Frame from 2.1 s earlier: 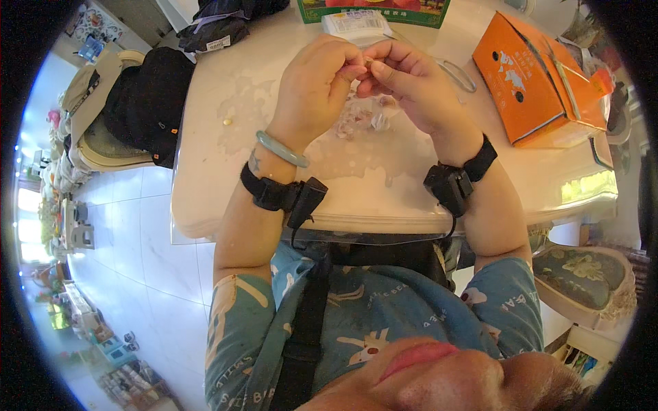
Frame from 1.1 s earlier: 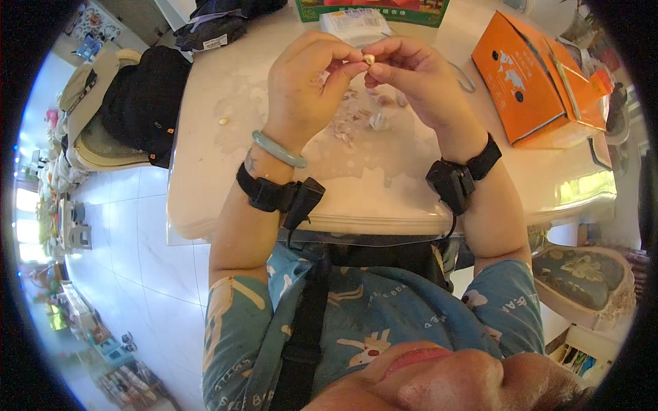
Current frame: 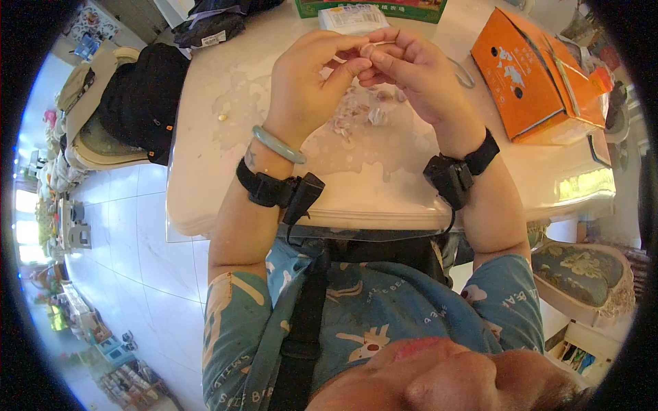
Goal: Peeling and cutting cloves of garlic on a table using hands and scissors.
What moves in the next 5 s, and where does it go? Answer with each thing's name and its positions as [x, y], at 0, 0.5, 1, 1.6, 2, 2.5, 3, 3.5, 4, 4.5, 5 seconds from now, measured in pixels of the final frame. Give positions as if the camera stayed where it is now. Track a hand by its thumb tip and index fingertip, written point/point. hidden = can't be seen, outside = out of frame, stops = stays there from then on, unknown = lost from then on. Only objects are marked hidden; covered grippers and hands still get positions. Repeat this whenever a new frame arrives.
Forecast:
small garlic clove: [367, 49] [337, 37] [312, 27] [298, 25] [292, 27] [293, 30] [297, 29] [298, 28] [354, 51] [368, 51] [361, 50]
silver kitchen scissors: [458, 69] [426, 56] [392, 47] [368, 47] [364, 50] [368, 52] [372, 51] [382, 47] [424, 58] [462, 84] [462, 84]
left hand: [361, 60]/[367, 41] [328, 33]/[344, 25] [305, 25]/[323, 18] [282, 22]/[304, 14] [273, 21]/[297, 16] [269, 23]/[295, 20] [276, 22]/[303, 19] [281, 20]/[306, 16] [339, 42]/[350, 40] [357, 54]/[360, 56] [358, 55]/[355, 54]
right hand: [376, 51]/[365, 41] [440, 69]/[456, 57] [390, 70]/[408, 36] [370, 90]/[401, 62] [368, 91]/[399, 68] [368, 90]/[403, 64] [377, 88]/[406, 62] [376, 86]/[403, 74] [430, 64]/[444, 58] [373, 54]/[371, 44] [373, 61]/[369, 49]

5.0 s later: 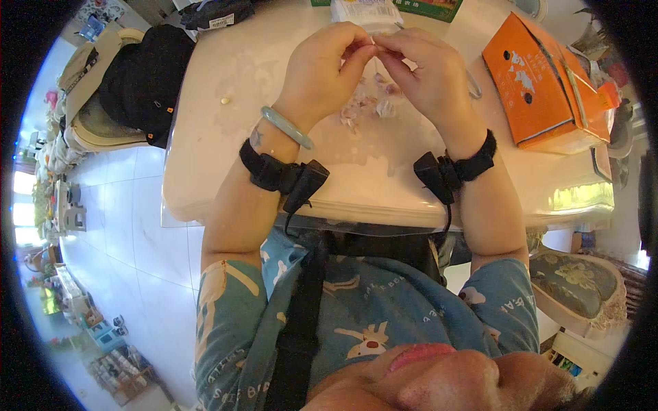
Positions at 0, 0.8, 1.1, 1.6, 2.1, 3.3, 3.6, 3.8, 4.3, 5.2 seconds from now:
small garlic clove: [373, 41] [408, 23] [389, 40] [380, 44] [402, 33] [382, 52] [384, 42] [391, 36] [386, 48] [398, 39]
left hand: [370, 46]/[366, 45] [360, 40]/[360, 43] [371, 43]/[369, 31] [365, 45]/[370, 40] [371, 52]/[366, 47] [370, 47]/[379, 58] [364, 40]/[375, 50] [366, 47]/[364, 44] [370, 52]/[375, 41] [381, 49]/[382, 43]
right hand: [385, 53]/[382, 40] [405, 34]/[395, 18] [398, 39]/[383, 22] [383, 48]/[369, 34] [411, 35]/[398, 22] [381, 53]/[376, 47] [392, 44]/[380, 37] [403, 40]/[389, 30] [390, 53]/[383, 42] [414, 40]/[397, 32]

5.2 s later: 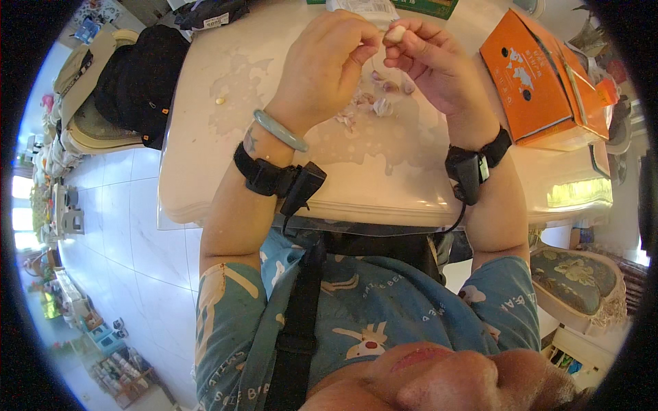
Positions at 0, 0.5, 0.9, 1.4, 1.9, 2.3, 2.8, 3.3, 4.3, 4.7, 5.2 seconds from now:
small garlic clove: [395, 35] hidden hidden hidden hidden [388, 49] [386, 51] [382, 45] hidden hidden [390, 40]
left hand: [377, 45]/[378, 39] [350, 50]/[353, 46] [336, 39]/[340, 53] [336, 39]/[333, 46] [321, 37]/[325, 36] [373, 57]/[380, 41] [378, 58]/[380, 45] [372, 51]/[369, 46] [338, 34]/[348, 51] [328, 37]/[336, 54] [359, 34]/[356, 24]
right hand: [411, 36]/[394, 29] [358, 57]/[363, 50] [350, 51]/[358, 49] [356, 42]/[361, 40] [363, 39]/[358, 39] [402, 37]/[382, 40] [401, 36]/[378, 42] [395, 42]/[385, 40] [337, 60]/[357, 62] [343, 55]/[358, 63] [404, 26]/[394, 61]

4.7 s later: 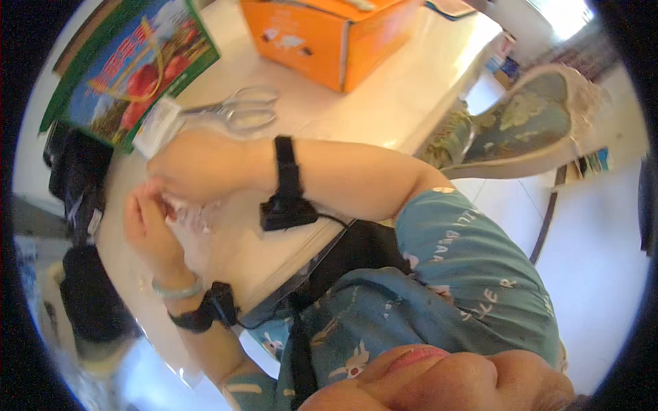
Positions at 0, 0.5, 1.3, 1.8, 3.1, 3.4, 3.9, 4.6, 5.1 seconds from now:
small garlic clove: hidden [167, 153] [170, 162] [170, 160] [161, 164] [160, 164] [147, 165] [159, 158] [140, 156]
silver kitchen scissors: [228, 108] [228, 108] [228, 108] [228, 108] hidden hidden [230, 95] [170, 106] [166, 118]
left hand: [142, 188]/[158, 193] [149, 172]/[143, 164] [168, 176]/[162, 176] [166, 177]/[160, 176] [161, 172]/[146, 163] [161, 172]/[141, 161] [151, 168]/[147, 158] [155, 166]/[155, 152] [142, 167]/[145, 149]
right hand: [157, 195]/[174, 182] [161, 137]/[185, 161] [162, 145]/[183, 168] [162, 147]/[173, 166] [168, 157]/[167, 152] [168, 156]/[165, 152] [228, 103]/[239, 87] [162, 152]/[171, 144] [174, 156]/[179, 121]

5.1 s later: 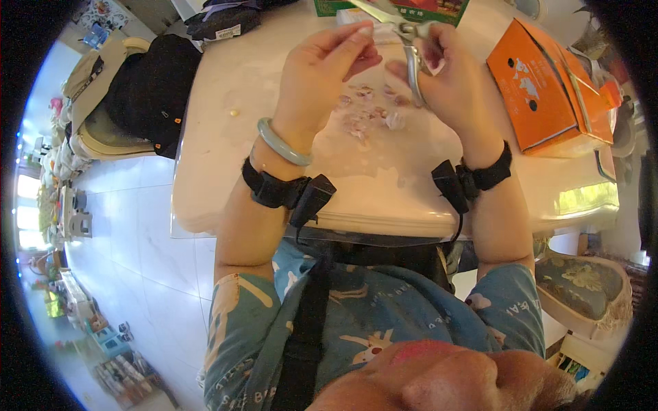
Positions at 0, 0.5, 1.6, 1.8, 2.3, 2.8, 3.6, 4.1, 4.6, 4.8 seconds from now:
small garlic clove: [367, 31] [323, 11] [318, 10] [317, 10] [362, 39] [388, 57] hidden hidden hidden hidden
silver kitchen scissors: [405, 31] [399, 39] [396, 47] [394, 48] [434, 26] [435, 25] [408, 56] [410, 35] [396, 36] [392, 39]
left hand: [365, 40]/[374, 32] [313, 24]/[328, 16] [307, 19]/[326, 14] [307, 19]/[327, 15] [348, 34]/[361, 25] [386, 59]/[384, 40] [365, 69]/[367, 63] [386, 243]/[406, 203] [389, 273]/[407, 249] [381, 286]/[398, 264]
right hand: [393, 63]/[417, 45] [391, 74]/[430, 46] [388, 86]/[427, 69] [388, 88]/[426, 72] [404, 66]/[410, 73] [402, 55]/[402, 56] [372, 69]/[380, 58] [361, 62]/[374, 59] [354, 66]/[370, 57] [355, 67]/[373, 61]

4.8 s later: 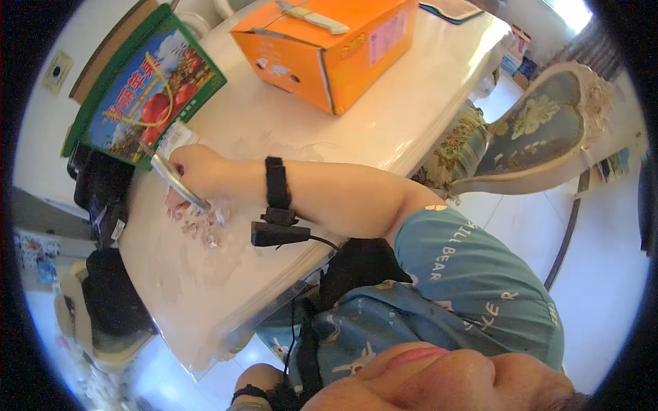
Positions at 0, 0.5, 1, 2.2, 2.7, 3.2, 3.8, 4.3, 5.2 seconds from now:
small garlic clove: hidden hidden hidden [176, 182] [174, 181] [179, 184] [174, 182] [177, 178] [177, 165]
silver kitchen scissors: [166, 170] [173, 169] [166, 142] [171, 128] [171, 127] [171, 133] [170, 129] [168, 120] [174, 115]
left hand: [265, 343]/[258, 323] outside [180, 292]/[173, 277] [172, 188]/[169, 188] [169, 189]/[165, 190] [172, 189]/[170, 187] [170, 189]/[167, 188] [166, 183]/[171, 177] [173, 187]/[168, 180]
right hand: [175, 202]/[182, 183] [171, 204]/[177, 187] [173, 188]/[180, 175] [179, 181]/[181, 160] [178, 180]/[182, 161] [180, 183]/[181, 162] [177, 181]/[180, 160] [178, 178]/[180, 159] [175, 157]/[182, 151]

